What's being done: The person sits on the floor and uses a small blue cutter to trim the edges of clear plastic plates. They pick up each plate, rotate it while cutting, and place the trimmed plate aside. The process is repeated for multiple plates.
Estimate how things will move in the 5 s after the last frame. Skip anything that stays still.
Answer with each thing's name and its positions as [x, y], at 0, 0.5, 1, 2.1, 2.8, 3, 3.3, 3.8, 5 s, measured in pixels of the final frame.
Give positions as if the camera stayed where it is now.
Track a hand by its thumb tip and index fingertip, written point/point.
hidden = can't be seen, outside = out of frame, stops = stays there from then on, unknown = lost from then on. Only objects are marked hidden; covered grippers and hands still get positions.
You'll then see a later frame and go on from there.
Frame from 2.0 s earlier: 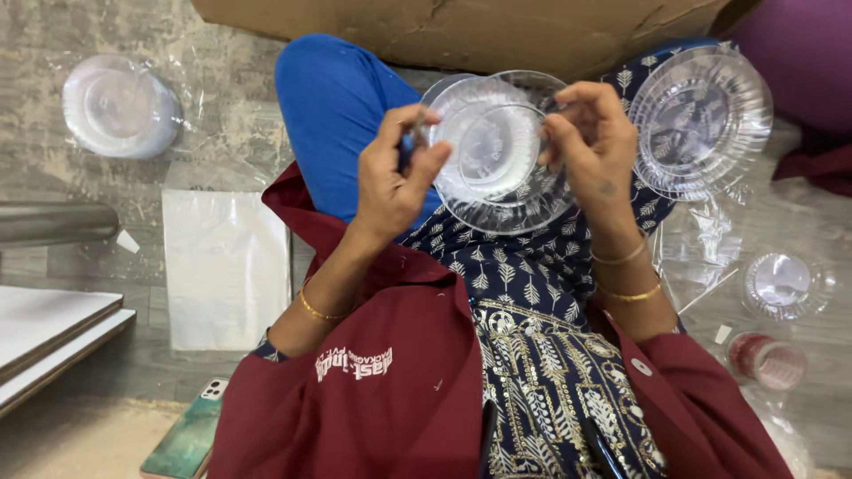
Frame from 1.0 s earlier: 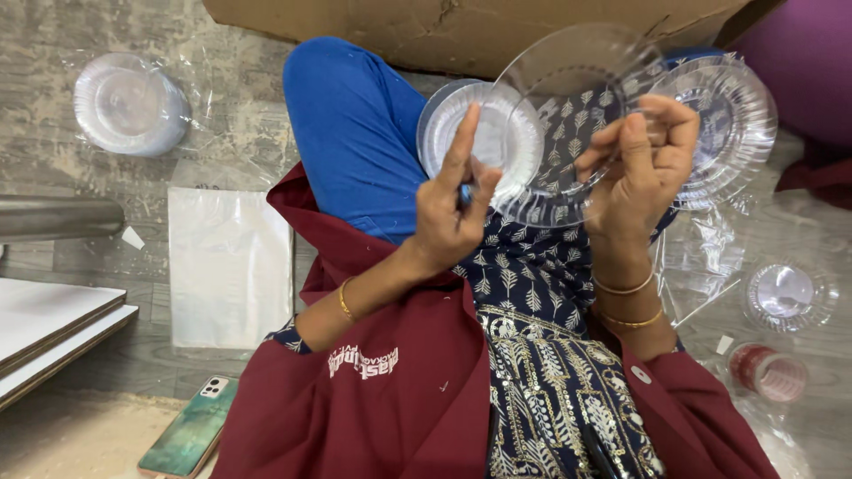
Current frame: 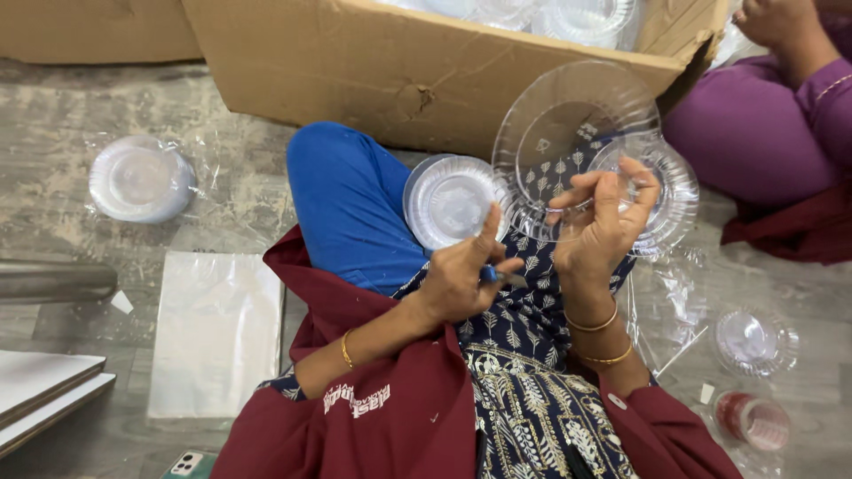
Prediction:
small blue cutter: [493, 274] [474, 280] [459, 269] [447, 263] [402, 218] [401, 222] [411, 222] [417, 226] [451, 256]
clear plastic plate: [575, 149] [660, 191] [636, 194] stops
clear plastic plate: [458, 205] [458, 205] [458, 205] [461, 202] [478, 186] [474, 186] [492, 196] [504, 198] [553, 151]
left hand: [518, 266]/[492, 204] [490, 277]/[493, 225] [485, 266]/[482, 219] [475, 259]/[468, 218] [425, 207]/[401, 166] [425, 205]/[405, 158] [436, 201]/[421, 153] [445, 202]/[431, 156] [482, 234]/[459, 186]
right hand: [612, 175]/[626, 161] [692, 195]/[719, 185] [675, 192]/[715, 182] [490, 202]/[503, 178] [533, 188]/[554, 169] [530, 195]/[555, 169] [538, 187]/[547, 158] [559, 181]/[565, 161] [590, 182]/[609, 165]

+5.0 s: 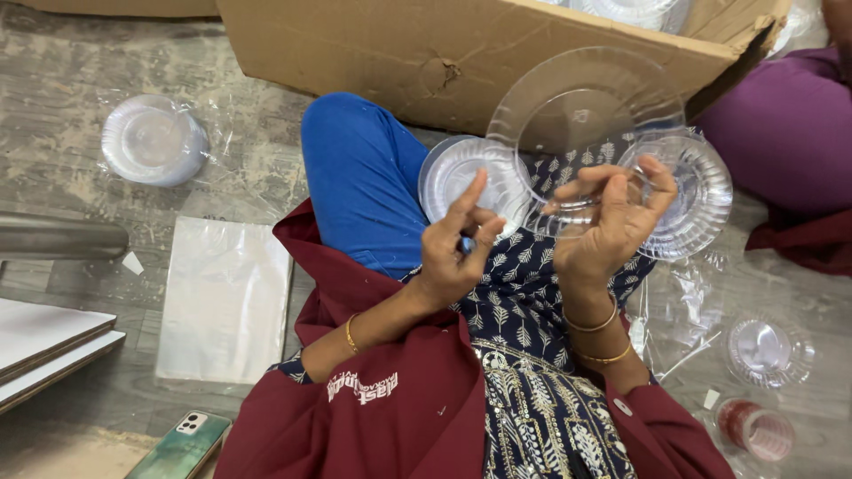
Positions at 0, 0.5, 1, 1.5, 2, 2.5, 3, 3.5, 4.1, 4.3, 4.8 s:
small blue cutter: [466, 245] [440, 245] [418, 231] [391, 221] [396, 207] [433, 173] [415, 180] [435, 193] [413, 182] stops
clear plastic plate: [586, 141] [719, 187] [668, 193] stops
clear plastic plate: [478, 190] [478, 190] [478, 190] [482, 192] [481, 190] [502, 189] [509, 161] [507, 173] [496, 182] [496, 180] [482, 189]
left hand: [500, 225]/[480, 172] [471, 233]/[470, 199] [448, 218]/[442, 186] [422, 207]/[413, 177] [426, 192]/[412, 163] [457, 160]/[450, 114] [438, 157]/[430, 121] [448, 188]/[443, 156] [434, 179]/[420, 150] stops
right hand: [622, 176]/[644, 159] [760, 196]/[791, 191] [703, 201]/[741, 186] [512, 178]/[529, 164] [509, 174]/[528, 162] [550, 155]/[559, 146] [544, 173]/[579, 147] [544, 160]/[561, 142] [531, 159]/[545, 143] [535, 155]/[550, 141] [516, 171]/[533, 164]

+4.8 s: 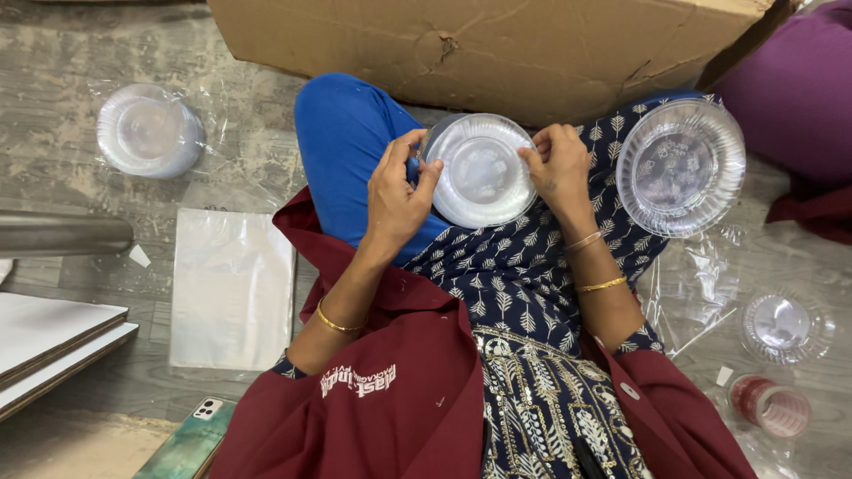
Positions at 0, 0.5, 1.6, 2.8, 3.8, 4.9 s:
small blue cutter: [413, 168] [424, 163] hidden [417, 191] [473, 184] [472, 188]
clear plastic plate: [482, 169] [478, 126] [464, 161] [531, 119] [533, 252] [535, 245]
stack of clear plastic plates: [478, 172] [478, 146] [483, 135] stops
left hand: [438, 162]/[423, 134] [443, 163]/[430, 134] [430, 139]/[414, 103] [442, 159]/[421, 106] [467, 259]/[475, 188] [467, 285]/[468, 194]
right hand: [519, 148]/[537, 141] [489, 177]/[527, 104] [532, 116]/[535, 103] [602, 117]/[631, 75] [563, 184]/[542, 158] [566, 175]/[548, 153]

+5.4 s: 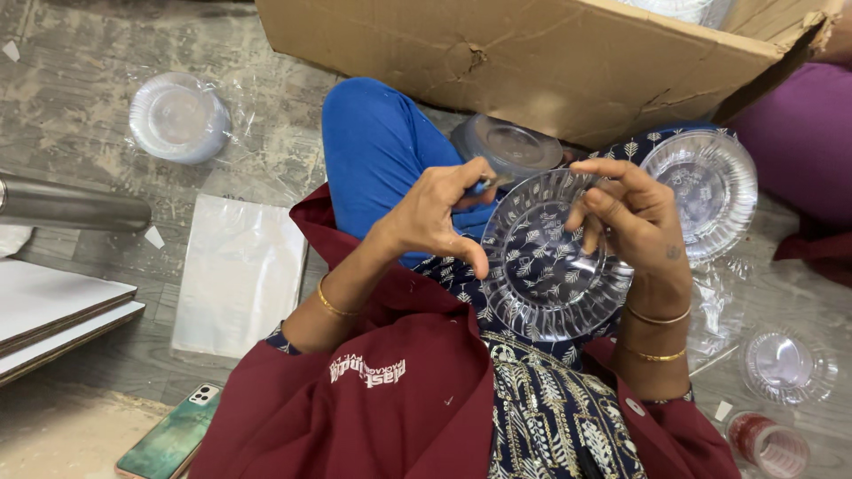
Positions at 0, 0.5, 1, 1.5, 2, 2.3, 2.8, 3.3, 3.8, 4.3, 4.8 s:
small blue cutter: [479, 188] [479, 215] [490, 191] [472, 182] [476, 186] [468, 181] [462, 176] [461, 177] [460, 179] [472, 192] [496, 225]
clear plastic plate: [558, 254] [561, 238] [559, 245] [560, 238] [553, 225] [539, 218] [557, 190] [552, 202] [553, 189] [571, 163] [616, 137]
left hand: [484, 278]/[479, 193] [494, 269]/[470, 213] [497, 275]/[484, 200] [506, 218]/[500, 170] [504, 189]/[514, 152] [498, 181]/[508, 143] [498, 167]/[499, 135] [496, 165]/[498, 137] [494, 169]/[496, 125] [505, 179]/[482, 118] [534, 215]/[508, 153]
right hand: [594, 192]/[579, 168] [600, 182]/[588, 155] [598, 184]/[585, 159] [607, 180]/[596, 153] [604, 175]/[597, 149] [599, 172]/[597, 139] [628, 149]/[631, 117] [617, 154]/[616, 123] [616, 159]/[631, 114] [634, 141]/[654, 110] [672, 139]/[701, 116]

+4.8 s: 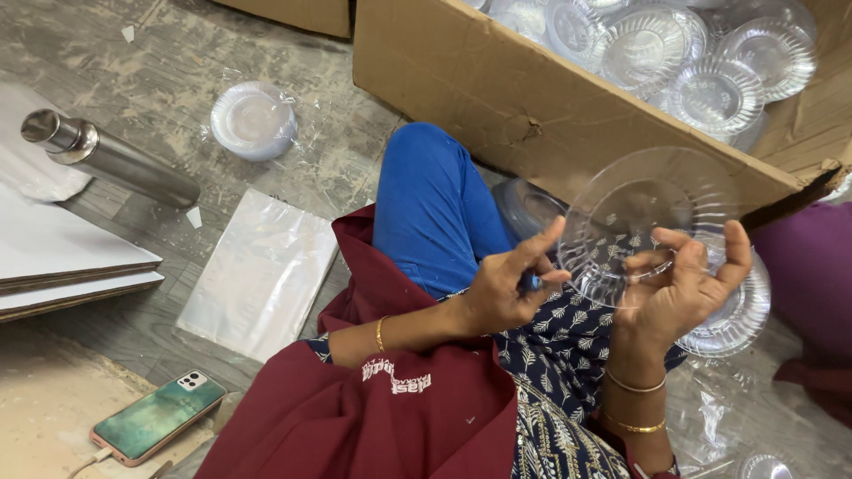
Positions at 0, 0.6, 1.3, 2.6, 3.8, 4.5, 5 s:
small blue cutter: [531, 281] [515, 267] [533, 187] [536, 208] [527, 235] [529, 234] [535, 218]
clear plastic plate: [648, 229] [670, 229] [601, 263] [596, 280] [609, 266] [616, 260] [602, 274]
left hand: [566, 280]/[557, 220] [553, 277]/[554, 232] [540, 255]/[553, 174] [523, 285]/[536, 213] [542, 275]/[519, 228] [547, 284]/[524, 233] [537, 296]/[524, 225]
right hand: [700, 242]/[727, 228] [717, 250]/[751, 241] [651, 247]/[669, 214] [641, 254]/[651, 219] [656, 249]/[668, 220] [661, 248]/[680, 219] [646, 254]/[657, 222]

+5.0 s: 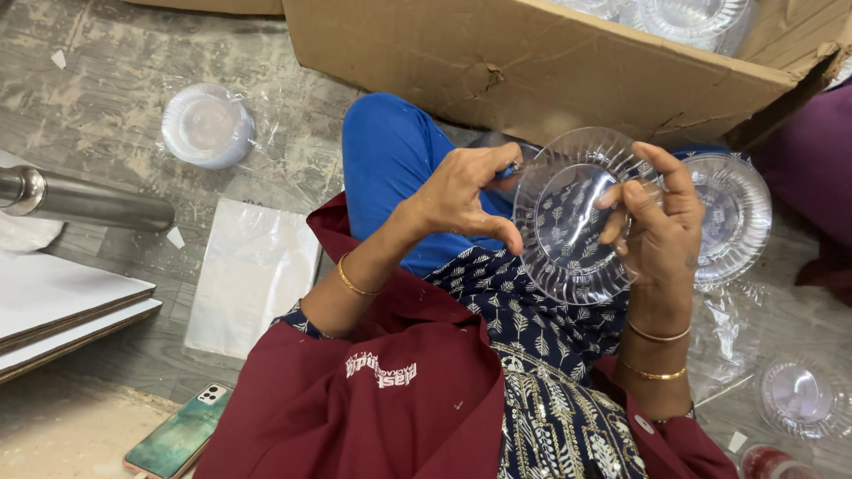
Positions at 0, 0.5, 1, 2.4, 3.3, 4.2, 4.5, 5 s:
clear plastic plate: [590, 216] [596, 209] [601, 209] [602, 199] [606, 189] [609, 180] [608, 180] [610, 171]
left hand: [522, 252]/[497, 180] [526, 238]/[497, 183] [531, 240]/[496, 191] [541, 243]/[514, 165] [547, 235]/[514, 178] [552, 232]/[516, 185] [549, 230]/[514, 175] [547, 211]/[522, 142]
right hand: [633, 185]/[640, 148] [642, 184]/[651, 147] [647, 180]/[657, 146] [644, 179]/[658, 146] [651, 174]/[667, 145] [653, 171]/[673, 144] [652, 170]/[670, 143] [660, 174]/[682, 150]

